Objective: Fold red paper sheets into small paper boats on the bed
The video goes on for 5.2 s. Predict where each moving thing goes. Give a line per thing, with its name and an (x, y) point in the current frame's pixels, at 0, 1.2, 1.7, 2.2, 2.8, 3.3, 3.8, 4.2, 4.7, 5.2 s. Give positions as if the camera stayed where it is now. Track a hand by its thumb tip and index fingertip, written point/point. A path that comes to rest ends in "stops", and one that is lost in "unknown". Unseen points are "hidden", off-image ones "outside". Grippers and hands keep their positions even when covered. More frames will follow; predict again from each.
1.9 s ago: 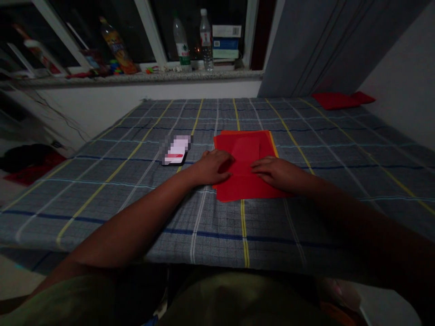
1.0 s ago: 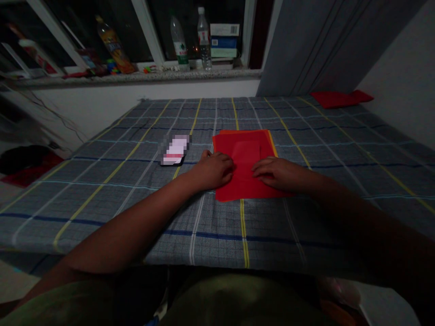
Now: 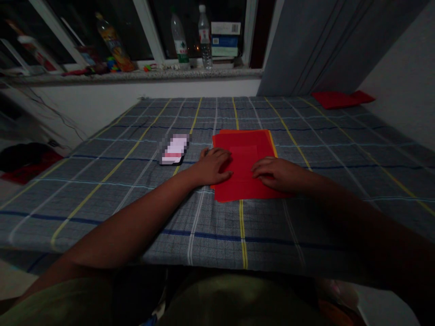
left hand: (231, 173)/(232, 161) (231, 174)/(230, 161) (231, 174)/(232, 158) (229, 176)/(230, 158) (230, 172)/(231, 169) (230, 178)/(230, 156) (228, 180)/(230, 162) (229, 186)/(230, 162) (236, 186)/(236, 162) (233, 174)/(237, 167)
right hand: (260, 178)/(252, 182) (254, 178)/(251, 181) (254, 178)/(252, 182) (254, 177)/(251, 181) (255, 178)/(252, 182) (254, 178)/(251, 182) (262, 171)/(255, 170) (264, 180)/(256, 176) (262, 183)/(254, 175) (257, 175)/(253, 167)

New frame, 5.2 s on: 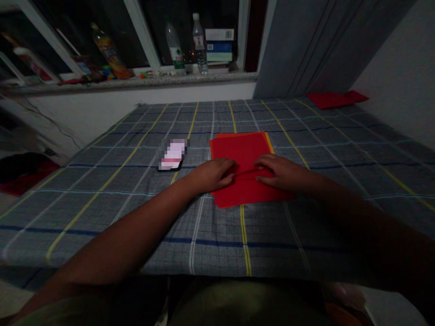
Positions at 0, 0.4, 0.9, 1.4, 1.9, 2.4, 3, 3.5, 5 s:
folded red paper sheet: (245, 167) (245, 164) (246, 160) (245, 157) (247, 169) (245, 169) (243, 167) (241, 165) (241, 162)
left hand: (233, 178)/(236, 170) (229, 171)/(235, 167) (230, 168)/(239, 164) (229, 165)/(222, 165) (233, 177)/(240, 175) (236, 188)/(239, 180) (240, 183)/(238, 179) (236, 180)/(239, 176) (241, 181)/(238, 164)
right hand: (257, 178)/(252, 170) (255, 179)/(263, 172) (257, 170)/(248, 162) (260, 176)/(251, 175) (268, 182)/(255, 182) (255, 168)/(252, 162) (247, 175)/(245, 170) (248, 178)/(242, 167) (247, 179)/(240, 168)

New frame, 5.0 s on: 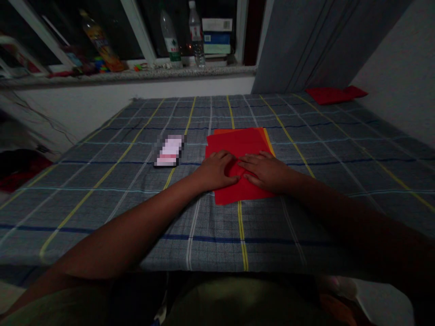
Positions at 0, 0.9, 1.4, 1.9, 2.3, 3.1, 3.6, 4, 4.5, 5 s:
right hand: (245, 175)/(237, 164) (249, 181)/(242, 177) (248, 179)/(239, 172) (251, 177)/(243, 170) (252, 176)/(241, 170) (253, 177)/(246, 174) (267, 156)/(264, 156) (250, 164)/(254, 161) (237, 179)/(242, 168) (253, 166)/(255, 162)

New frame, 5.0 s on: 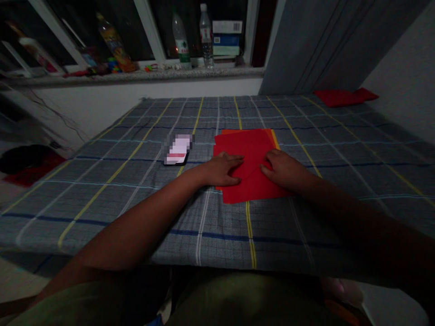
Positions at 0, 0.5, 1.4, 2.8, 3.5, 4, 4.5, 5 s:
left hand: (239, 181)/(244, 161) (234, 178)/(245, 176) (238, 176)/(244, 178) (243, 177)/(243, 162) stops
right hand: (260, 166)/(262, 163) (253, 171)/(248, 168) (245, 178)/(250, 171) (250, 171)/(250, 171) (248, 178)/(248, 170) (246, 181)/(248, 170) (248, 175)/(245, 167) (246, 181)/(240, 169)

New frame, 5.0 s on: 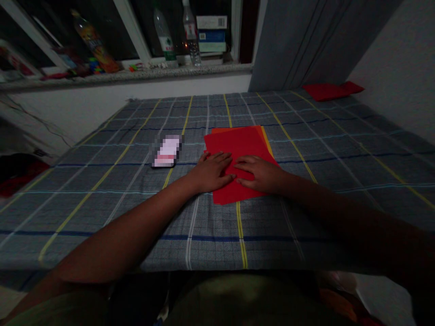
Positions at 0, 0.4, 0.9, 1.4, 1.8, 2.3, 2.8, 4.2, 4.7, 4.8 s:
left hand: (235, 176)/(233, 159) (236, 179)/(234, 160) (227, 172)/(232, 159) (222, 169)/(229, 158) (230, 170)/(230, 159) (226, 169)/(228, 157) (205, 158)/(219, 153) (229, 176)/(235, 165) (222, 171)/(233, 165) (220, 170)/(232, 165)
right hand: (238, 180)/(232, 169) (236, 181)/(230, 168) (237, 182)/(231, 170) (237, 181)/(231, 167) (238, 183)/(232, 172) (238, 182)/(232, 170) (239, 182)/(232, 171) (257, 164)/(258, 169) (258, 171)/(256, 172) (260, 169)/(258, 171)

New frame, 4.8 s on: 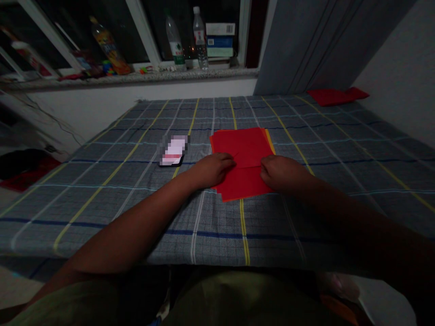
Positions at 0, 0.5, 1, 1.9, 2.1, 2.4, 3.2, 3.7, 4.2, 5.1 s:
folded red paper sheet: (245, 155) (243, 159) (242, 164) (243, 169) (243, 168) (241, 165) (240, 166) stops
left hand: (225, 170)/(236, 166) (226, 167)/(235, 167) (234, 174)/(237, 167) (236, 193)/(239, 175) (234, 178)/(238, 176) (232, 173)/(235, 171) (230, 167)/(236, 166) (237, 176)/(240, 166) (237, 177)/(239, 167) (233, 178)/(227, 178)
right hand: (263, 170)/(261, 172) (258, 170)/(253, 170) (254, 170)/(241, 170) (251, 183)/(246, 177) (252, 175)/(249, 175) (252, 168)/(247, 162) (246, 178)/(240, 169) (245, 179)/(243, 163) stops

